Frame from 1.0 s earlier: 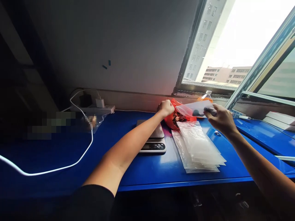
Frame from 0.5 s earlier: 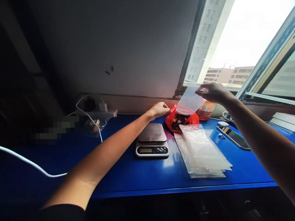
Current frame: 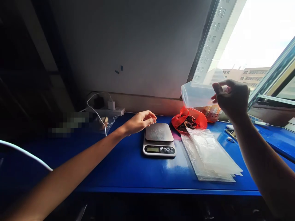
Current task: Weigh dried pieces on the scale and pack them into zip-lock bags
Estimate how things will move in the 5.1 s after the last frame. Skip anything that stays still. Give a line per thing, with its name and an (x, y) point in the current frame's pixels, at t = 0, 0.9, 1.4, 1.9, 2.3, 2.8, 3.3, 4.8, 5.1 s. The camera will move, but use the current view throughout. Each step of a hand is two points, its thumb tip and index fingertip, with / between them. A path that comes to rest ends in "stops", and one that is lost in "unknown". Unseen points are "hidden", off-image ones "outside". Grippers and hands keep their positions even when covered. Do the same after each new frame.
clear zip-lock bag: (199, 95) (146, 109) (144, 110) (143, 109) (140, 109) (126, 97) (135, 101) (153, 149) (151, 151)
left hand: (157, 120)/(157, 120) (135, 111)/(135, 111) (135, 111)/(135, 111) (135, 111)/(134, 111) (133, 108)/(132, 110) (118, 100)/(118, 103) (123, 104)/(124, 104) (144, 123)/(145, 119) (143, 125)/(145, 121)
right hand: (213, 86)/(212, 88) (192, 132)/(194, 132) (193, 133)/(193, 127) unknown

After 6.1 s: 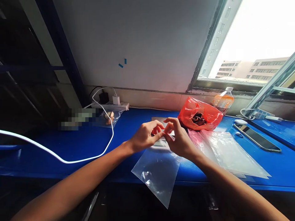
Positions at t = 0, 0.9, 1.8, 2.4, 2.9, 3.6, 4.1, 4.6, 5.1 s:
clear zip-lock bag: (158, 168) (156, 163) (159, 164) (138, 148) (180, 143) (230, 149) stops
clear zip-lock bag: (109, 117) (109, 117) (109, 117) (109, 117) (109, 117) (114, 116) (152, 124) (153, 129) (145, 134)
left hand: (165, 134)/(164, 131) (160, 130)/(160, 133) (158, 132)/(149, 137) (133, 116)/(124, 124) (152, 123)/(151, 127) (118, 117)/(118, 113) (144, 125)/(156, 121) (146, 133)/(160, 129) (158, 125)/(153, 132)
right hand: (164, 134)/(165, 123) (165, 132)/(166, 124) (161, 131)/(162, 129) (178, 119)/(180, 115) (196, 119)/(193, 120) (227, 121)/(233, 115) (162, 119)/(160, 119) (159, 126)/(159, 120) (152, 132)/(157, 120)

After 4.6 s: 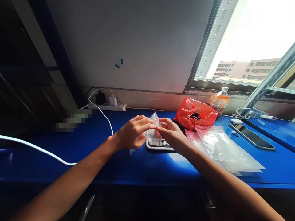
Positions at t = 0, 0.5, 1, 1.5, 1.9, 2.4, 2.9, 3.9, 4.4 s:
clear zip-lock bag: (148, 131) (138, 133) (143, 129) (144, 135) (143, 142) (146, 142) (150, 139) (150, 122) hidden
left hand: (142, 134)/(157, 131) (155, 127)/(150, 134) (153, 130)/(150, 137) (155, 133)/(151, 140) (155, 135)/(151, 141) (154, 135)/(149, 140) (152, 136)/(147, 141) (155, 145)/(155, 107) (192, 81)/(179, 55)
right hand: (155, 127)/(156, 122) (148, 133)/(154, 121) (154, 128)/(157, 123) (155, 132)/(157, 126) (158, 135)/(157, 129) (157, 136)/(159, 136) (159, 138)/(157, 139) (163, 127)/(164, 118) (205, 120)/(191, 120)

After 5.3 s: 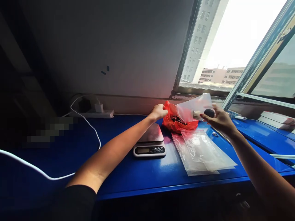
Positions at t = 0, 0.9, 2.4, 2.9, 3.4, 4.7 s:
clear zip-lock bag: hidden (197, 87) (121, 140) (119, 155) (121, 165) (126, 168)
left hand: (166, 113)/(167, 113) (141, 125)/(142, 123) (108, 124)/(108, 124) (113, 130)/(112, 131) (115, 136)/(115, 138) (116, 137)/(116, 140)

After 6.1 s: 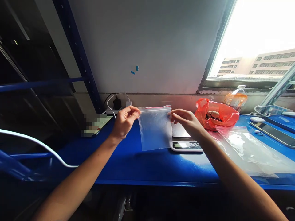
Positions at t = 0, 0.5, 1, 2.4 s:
clear zip-lock bag: (155, 128) (160, 140) (162, 142) (161, 143)
left hand: (140, 112)/(140, 114) (145, 117)/(148, 122) (151, 122)/(149, 124) (150, 122)/(148, 125)

